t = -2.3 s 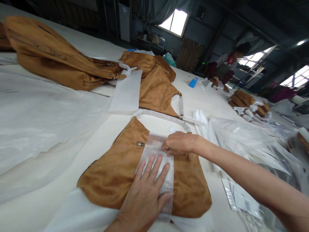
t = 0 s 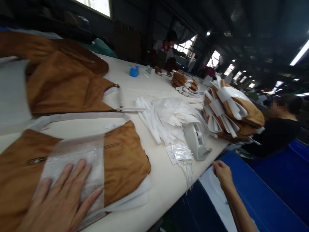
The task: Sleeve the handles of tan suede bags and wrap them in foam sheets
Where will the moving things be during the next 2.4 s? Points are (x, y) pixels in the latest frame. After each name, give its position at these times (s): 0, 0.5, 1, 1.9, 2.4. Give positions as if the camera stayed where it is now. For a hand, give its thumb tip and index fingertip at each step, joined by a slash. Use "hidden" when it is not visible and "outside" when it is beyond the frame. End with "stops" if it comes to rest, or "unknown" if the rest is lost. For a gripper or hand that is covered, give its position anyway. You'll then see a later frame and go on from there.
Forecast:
tan suede bag with front zip: hidden (77, 186) (80, 189) (64, 195) (74, 189)
translucent foam wrap strip: hidden (85, 177) (87, 179) (71, 191) (79, 187)
right hand: (213, 161)/(216, 168) (85, 186)/(99, 194) (70, 167)/(76, 169) (67, 184)/(68, 161) (86, 189)/(86, 165)

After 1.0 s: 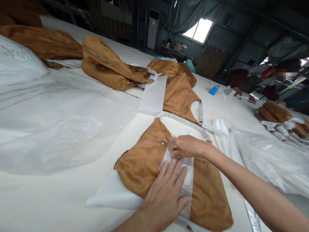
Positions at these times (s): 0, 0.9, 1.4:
left hand: (190, 199)/(187, 170) (172, 168)/(180, 161) (166, 178)/(173, 155)
right hand: (175, 155)/(178, 159) (172, 167)/(172, 148) (177, 180)/(179, 158)

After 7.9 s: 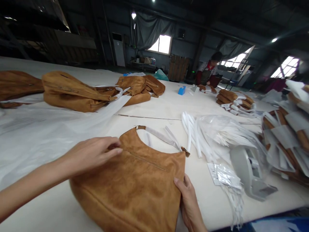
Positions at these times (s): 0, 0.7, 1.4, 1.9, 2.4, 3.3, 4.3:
tan suede bag with sleeved handle: (133, 187) (138, 175) (125, 174) (131, 180) (136, 170) (148, 167) (149, 166)
right hand: (177, 178)/(175, 171) (188, 171)/(185, 169) (174, 146)/(169, 137) (172, 126)/(154, 137) (177, 130)/(166, 132) (173, 155)/(169, 153) (232, 195)/(231, 199)

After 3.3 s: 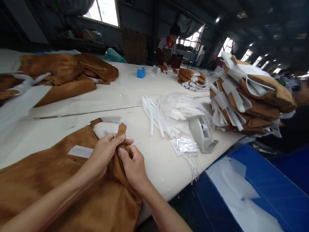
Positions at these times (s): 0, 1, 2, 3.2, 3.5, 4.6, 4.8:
tan suede bag with sleeved handle: (77, 184) (84, 181) (47, 208) (36, 213) (21, 223) (12, 230) (13, 227)
white hang tag with string: hidden hidden (162, 154) (123, 170) (124, 162) (119, 161) (121, 161)
left hand: (129, 136)/(124, 140) (124, 141)/(120, 141) (114, 145)/(114, 140) (97, 142)/(104, 139) (89, 138)/(98, 134) (94, 146)/(97, 135) (89, 142)/(98, 137)
right hand: (120, 152)/(119, 150) (189, 162)/(189, 166) (141, 151)/(139, 154) (110, 158)/(121, 163) (121, 140)/(126, 147) (102, 146)/(115, 149) (108, 145)/(115, 150)

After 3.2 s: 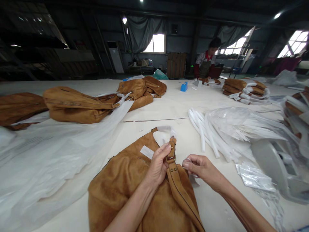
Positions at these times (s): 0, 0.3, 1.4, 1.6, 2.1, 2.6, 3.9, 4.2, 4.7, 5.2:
tan suede bag with sleeved handle: (140, 190) (139, 193) (134, 195) (134, 194) (136, 193) (136, 192) (145, 194) (145, 195) (143, 198) (143, 198)
white hang tag with string: (194, 180) (197, 172) (194, 169) (194, 170) (190, 167) (186, 166) hidden hidden (195, 155) (205, 142)
left hand: (174, 147)/(174, 144) (173, 142)/(173, 139) (175, 150)/(171, 140) (171, 146)/(172, 142) (168, 144)/(171, 141) (166, 143)/(168, 143) (169, 149)/(167, 156) (170, 143)/(169, 147) (172, 136)/(176, 134) (202, 143)/(199, 127)
right hand: (183, 163)/(188, 171) (194, 149)/(194, 157) (179, 151)/(184, 156) (182, 152)/(182, 156) (178, 152)/(178, 157) (171, 154)/(172, 159) (176, 156)/(178, 157) (188, 161)/(187, 159) (193, 158)/(198, 156) (206, 140)/(208, 138)

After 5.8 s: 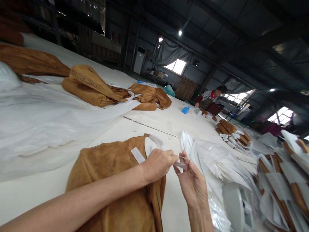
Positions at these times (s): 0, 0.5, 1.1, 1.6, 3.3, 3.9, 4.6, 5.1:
tan suede bag with sleeved handle: (116, 187) (116, 187) (116, 187) (116, 187) (116, 188) (117, 169) (146, 150) hidden
white hang tag with string: (181, 164) (173, 164) (172, 153) hidden (181, 164) (181, 164) (181, 164) hidden
left hand: (170, 161)/(172, 166) (169, 161)/(170, 165) (171, 153)/(168, 155) (209, 191)/(211, 190) (182, 164)/(179, 160) (176, 162)/(172, 167) (168, 165)/(162, 166) unknown
right hand: (190, 161)/(188, 159) (185, 164)/(183, 164) (172, 168)/(171, 169) (188, 177)/(187, 170) (165, 199)/(164, 185) (132, 199)/(142, 176) (135, 206)/(140, 199) (224, 194)/(220, 186)

